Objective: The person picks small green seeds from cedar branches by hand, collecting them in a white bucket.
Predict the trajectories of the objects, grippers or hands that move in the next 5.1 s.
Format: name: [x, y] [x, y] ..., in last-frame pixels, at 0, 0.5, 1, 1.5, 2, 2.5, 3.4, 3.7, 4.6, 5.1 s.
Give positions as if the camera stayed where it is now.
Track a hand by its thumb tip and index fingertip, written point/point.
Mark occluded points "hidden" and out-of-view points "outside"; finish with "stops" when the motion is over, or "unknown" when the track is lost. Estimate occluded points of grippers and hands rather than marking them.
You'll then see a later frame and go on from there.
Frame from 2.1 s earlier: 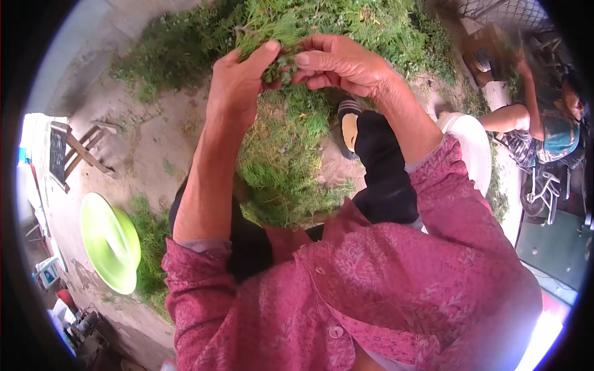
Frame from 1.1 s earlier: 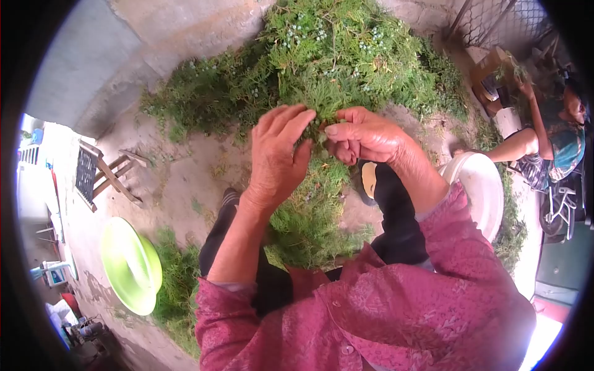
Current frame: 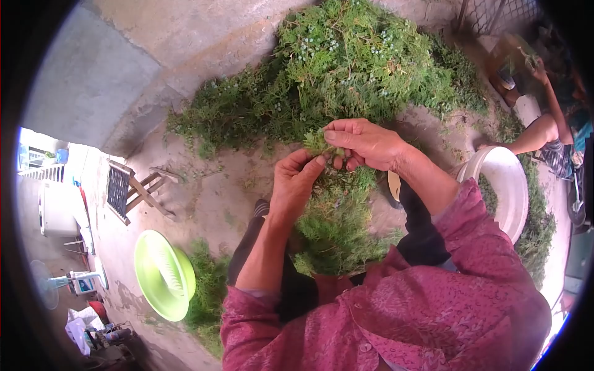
small cedar sprig: [318, 144] [321, 148] [318, 152] [307, 148] [307, 159] [318, 166] [296, 165] [307, 172] [283, 156] hidden
handful of green cedar seeds: [342, 155] [342, 152] [339, 149] [336, 147] [333, 144] [341, 162] [332, 158] [331, 158] [337, 133] hidden
left hand: [322, 158]/[327, 152] [318, 160]/[324, 158] [319, 161]/[322, 161] [310, 158]/[315, 157] [304, 176]/[310, 174] [317, 175]/[322, 174] [282, 157]/[287, 158] [295, 163]/[301, 165] [272, 164]/[278, 163] [323, 246]/[325, 240]
right hand: [329, 133]/[323, 140] [330, 130]/[326, 138] [315, 135]/[319, 147] [305, 134]/[309, 143] [320, 130]/[319, 132] [322, 152]/[317, 153] [312, 147]/[312, 151] [312, 146]/[314, 147] [325, 117]/[326, 124] [505, 159]/[502, 162]

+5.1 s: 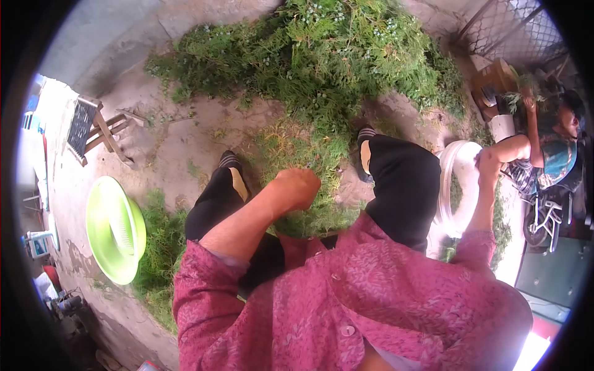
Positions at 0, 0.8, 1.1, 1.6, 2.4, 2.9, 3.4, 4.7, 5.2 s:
leafy cedar branch: hidden hidden hidden [308, 61] [302, 59] [282, 44] [310, 48] [268, 52] [281, 62]
left hand: [304, 195]/[306, 190] [319, 159]/[319, 159] [313, 156]/[312, 153] [313, 155]/[312, 151] [301, 66]/[310, 74] [292, 66]/[288, 65] [311, 66]/[311, 65] [300, 67]/[293, 62] [301, 69]/[300, 70]
right hand: [481, 152]/[478, 154] [346, 90]/[350, 89] [319, 109]/[323, 107] [317, 62]/[316, 65] [319, 105]/[323, 101] [326, 99]/[325, 93] [336, 77]/[332, 74] [306, 86]/[305, 81] [319, 86]/[318, 79]

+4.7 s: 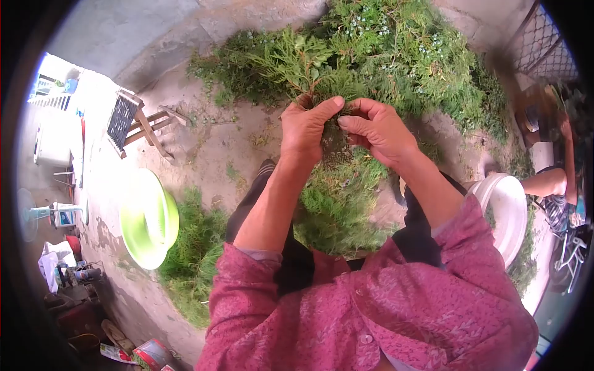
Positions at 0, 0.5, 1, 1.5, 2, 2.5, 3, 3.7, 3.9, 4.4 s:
leafy cedar branch: [304, 79] [319, 90] [325, 92] [316, 85] [323, 81] [351, 79] [344, 81] [348, 88] [345, 89] [348, 85]
handful of green cedar seeds: hidden hidden [355, 119] [377, 109] [397, 112] [381, 113] [376, 114] [372, 116] [371, 117] [368, 119]
left hand: [338, 98]/[331, 90] [338, 99]/[339, 99] [344, 112]/[333, 104] [329, 103]/[313, 94] [313, 92]/[321, 111] [373, 118]/[362, 98] [360, 113]/[353, 95] [359, 120]/[353, 103] [360, 118]/[353, 101] [359, 119]/[349, 99]
right hand: [343, 119]/[343, 113] [357, 120]/[357, 111] [352, 127]/[355, 117] [384, 99]/[375, 97] [406, 78]/[380, 96] [404, 77]/[365, 94] [383, 88]/[364, 93] [365, 110]/[356, 98] [367, 106]/[357, 96] [371, 99]/[357, 100]

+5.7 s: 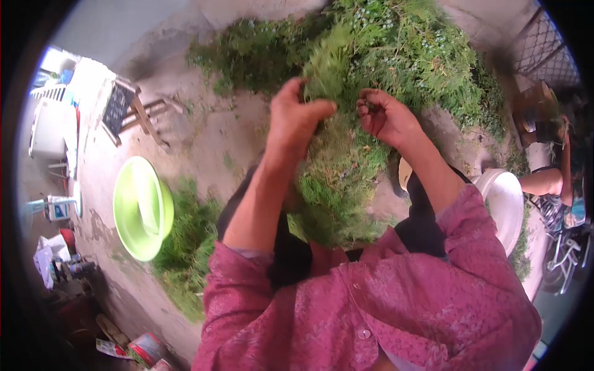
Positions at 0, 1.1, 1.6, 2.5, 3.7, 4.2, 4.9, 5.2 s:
leafy cedar branch: [327, 76] [202, 117] [223, 98] [373, 77] [401, 83] [322, 67] stops
handful of green cedar seeds: [373, 108] hidden [334, 121] hidden hidden hidden hidden hidden
left hand: [332, 104]/[323, 84] [186, 109]/[199, 109] [220, 94]/[218, 90] [364, 98]/[366, 86] [392, 85]/[402, 86] [349, 72]/[350, 68] [343, 79]/[346, 79] [349, 81]/[350, 81]
right hand: [368, 92]/[364, 95] [308, 170]/[307, 173] [343, 119]/[333, 113] [429, 103]/[415, 95] [423, 78]/[418, 78] [385, 86]/[389, 74] [365, 112]/[360, 103] [360, 106]/[361, 99]

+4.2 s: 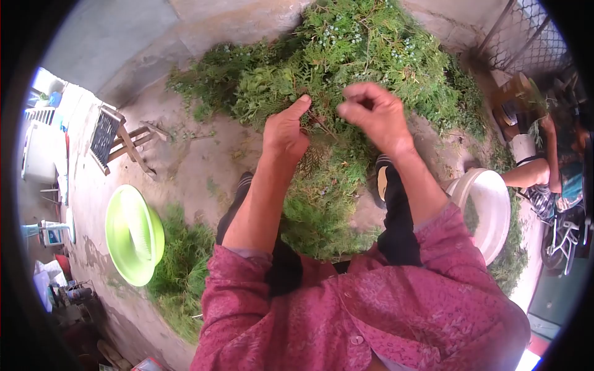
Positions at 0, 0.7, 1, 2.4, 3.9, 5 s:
leafy cedar branch: [283, 95] [284, 97] [280, 95] [313, 102] [335, 140] [323, 115]
left hand: [308, 97]/[310, 92] [305, 104]/[309, 103] [310, 105]/[311, 105] [333, 128]/[336, 131] [337, 131]/[332, 137] [328, 129]/[324, 131]
right hand: [342, 107]/[345, 95] [328, 133]/[321, 126] [321, 129]/[321, 122] [370, 93]/[360, 88] [370, 114]/[370, 115] [487, 202]/[492, 197]

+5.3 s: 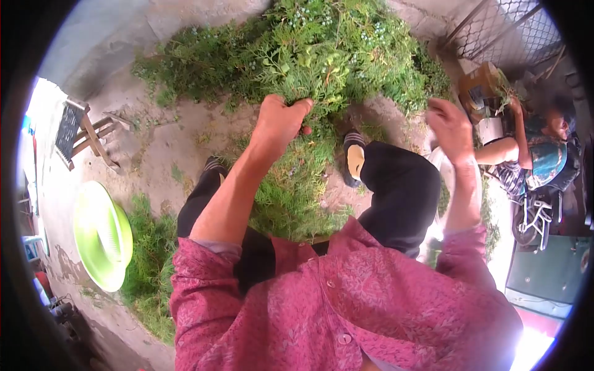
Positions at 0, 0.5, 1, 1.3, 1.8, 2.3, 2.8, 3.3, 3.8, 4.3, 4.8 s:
leafy cedar branch: [299, 79] [274, 109] [275, 116] [287, 131] [276, 140] [225, 148] [166, 160] [192, 279] [148, 296] [113, 338] [144, 335]
left hand: [311, 102]/[304, 114] [287, 107]/[290, 107] [289, 125]/[284, 125] [283, 125]/[280, 133] [273, 124]/[267, 139] [268, 110]/[261, 126] [171, 151]/[176, 145] [207, 280]/[201, 267] [154, 298]/[150, 283] [121, 347]/[116, 331] [148, 346]/[145, 327]
right hand: [429, 114]/[432, 101] [291, 110]/[300, 104] [292, 120]/[292, 105] [295, 113]/[299, 110] [337, 76]/[333, 72] [406, 73]/[388, 59] [439, 132]/[416, 121] [481, 161]/[450, 138] [480, 161]/[472, 106] [270, 247]/[215, 230] [355, 194]/[298, 217]

